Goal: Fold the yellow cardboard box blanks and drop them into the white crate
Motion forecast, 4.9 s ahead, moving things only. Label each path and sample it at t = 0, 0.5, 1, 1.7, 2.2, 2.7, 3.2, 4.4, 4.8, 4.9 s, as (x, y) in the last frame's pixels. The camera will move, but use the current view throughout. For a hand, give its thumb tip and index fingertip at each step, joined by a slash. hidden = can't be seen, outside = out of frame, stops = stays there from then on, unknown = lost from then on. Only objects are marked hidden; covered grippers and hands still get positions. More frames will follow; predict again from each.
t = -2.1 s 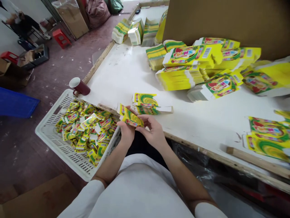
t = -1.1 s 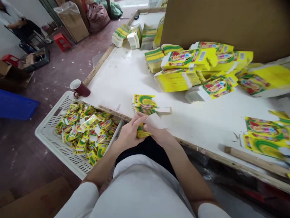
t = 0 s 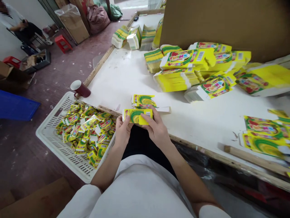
yellow cardboard box blank: (145, 101) (145, 101) (144, 102) (121, 118) (138, 120) (142, 126) (138, 126) (136, 119) hidden hidden
left hand: (130, 115)/(126, 115) (133, 116)/(132, 114) (85, 115)/(70, 115) (114, 112)/(124, 113) (117, 129)/(125, 106) (143, 133)/(140, 114) (143, 130)/(131, 110) (129, 116)/(127, 113) (83, 115)/(75, 112) (94, 114)/(86, 111)
right hand: (143, 124)/(139, 114) (145, 123)/(141, 120) (148, 107)/(150, 98) (125, 136)/(127, 123) (150, 119)/(144, 120) (144, 118)/(139, 110) (142, 126)/(134, 117) (139, 125)/(143, 111) (150, 108)/(150, 101) (150, 109)/(151, 101)

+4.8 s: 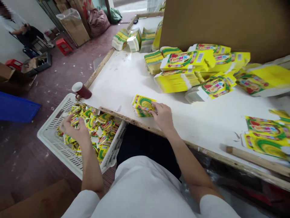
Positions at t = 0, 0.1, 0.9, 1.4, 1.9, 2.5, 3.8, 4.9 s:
yellow cardboard box blank: (146, 103) (147, 101) (135, 121) (139, 121) (140, 125) (137, 121) (94, 129) (94, 129)
yellow cardboard box blank: hidden hidden (145, 102) (145, 102) (145, 102) (145, 102) (125, 119) (130, 123)
left hand: (85, 115)/(77, 113) (95, 114)/(88, 112) (129, 118)/(131, 117) (142, 133)/(138, 113) (144, 133)/(142, 120) (132, 118)/(127, 113) (123, 113)/(134, 109) (136, 129)/(133, 121)
right hand: (151, 109)/(151, 101) (152, 110)/(152, 101) (143, 123)/(141, 122) (144, 125)/(152, 106) (138, 130)/(136, 113) (144, 128)/(139, 119) (134, 136)/(135, 122) (137, 128)/(137, 126)

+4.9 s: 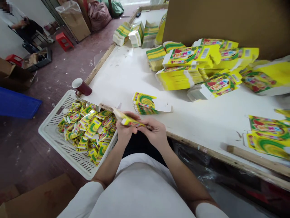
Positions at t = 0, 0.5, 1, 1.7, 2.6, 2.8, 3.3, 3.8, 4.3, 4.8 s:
yellow cardboard box blank: (130, 121) (135, 121) (144, 128) (137, 117) hidden hidden hidden hidden hidden hidden
yellow cardboard box blank: (145, 101) (145, 101) (145, 101) (145, 101) (146, 101) (141, 105) (127, 117) (128, 119) (136, 122) (146, 123)
left hand: (136, 127)/(133, 119) (134, 137)/(128, 103) (145, 133)/(147, 120) (133, 116)/(126, 112) (91, 112)/(82, 109) (120, 119)/(115, 106) (118, 119)/(131, 110) (131, 119)/(128, 112) (128, 131)/(133, 116) (147, 134)/(145, 112)
right hand: (137, 126)/(137, 124) (150, 120)/(141, 121) (144, 120)/(137, 112) (144, 123)/(139, 115) (151, 108)/(152, 99) (146, 116)/(147, 106) (134, 127)/(136, 119) (132, 131)/(132, 120) (149, 121)/(144, 119) (150, 119)/(149, 105)

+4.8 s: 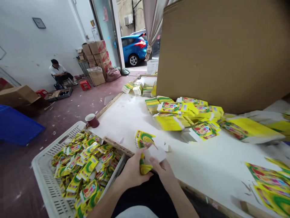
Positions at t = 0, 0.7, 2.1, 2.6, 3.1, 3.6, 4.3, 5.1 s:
yellow cardboard box blank: (147, 161) (144, 159) (130, 157) hidden hidden hidden hidden hidden
yellow cardboard box blank: (145, 139) (145, 139) (145, 139) (147, 141) (146, 142) (148, 142) (131, 155) (141, 161)
left hand: (149, 176)/(147, 150) (145, 168)/(138, 147) (124, 151)/(122, 147) (112, 154)/(110, 148) (94, 155)/(91, 148) (93, 163)/(92, 158) (129, 145)/(136, 149) (147, 184)/(139, 147)
right hand: (151, 158)/(150, 144) (147, 163)/(138, 154) (137, 164)/(141, 146) (152, 148)/(150, 141) (154, 149)/(152, 143) (153, 150)/(157, 143) (137, 177)/(138, 162) (153, 165)/(145, 166)

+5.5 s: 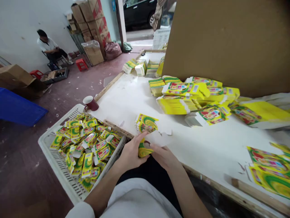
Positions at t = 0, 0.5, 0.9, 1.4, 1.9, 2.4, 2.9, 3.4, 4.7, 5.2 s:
yellow cardboard box blank: (145, 149) (141, 143) (141, 137) (142, 135) (134, 134) hidden hidden hidden hidden hidden
yellow cardboard box blank: (148, 122) (148, 122) (148, 122) (148, 122) (148, 122) (149, 123) (130, 135) (141, 137) (140, 134) (136, 139)
left hand: (146, 155)/(146, 134) (143, 152)/(144, 135) (137, 137)/(133, 133) (135, 132)/(128, 128) (127, 132)/(122, 128) (118, 131)/(108, 123) (130, 130)/(133, 130) (128, 142)/(129, 121) (138, 139)/(128, 129) (131, 133)/(127, 130)
right hand: (149, 142)/(142, 131) (143, 149)/(137, 138) (148, 142)/(144, 137) (148, 141)/(144, 137) (144, 140)/(151, 124) (153, 132)/(155, 123) (133, 149)/(136, 136) (153, 139)/(144, 137) (146, 141)/(148, 126) (142, 148)/(139, 142)

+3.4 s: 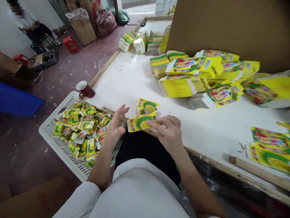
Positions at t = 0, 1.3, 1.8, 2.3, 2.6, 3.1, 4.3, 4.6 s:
yellow cardboard box blank: (141, 123) (140, 120) (137, 126) (97, 116) hidden hidden hidden hidden
yellow cardboard box blank: (148, 106) (148, 106) (148, 106) (149, 107) (145, 110) (134, 122) (143, 128) (144, 121)
left hand: (128, 130)/(129, 107) (138, 125)/(128, 115) (130, 119)/(126, 117) (95, 115)/(88, 113) (124, 121)/(116, 111) (125, 121)/(136, 116) (145, 140)/(146, 125) (140, 124)/(131, 118)
right hand: (155, 124)/(144, 123) (147, 126)/(150, 111) (143, 134)/(139, 128) (154, 114)/(157, 104) (150, 119)/(153, 110) (135, 134)/(137, 122) (141, 135)/(139, 117) (149, 125)/(149, 113)

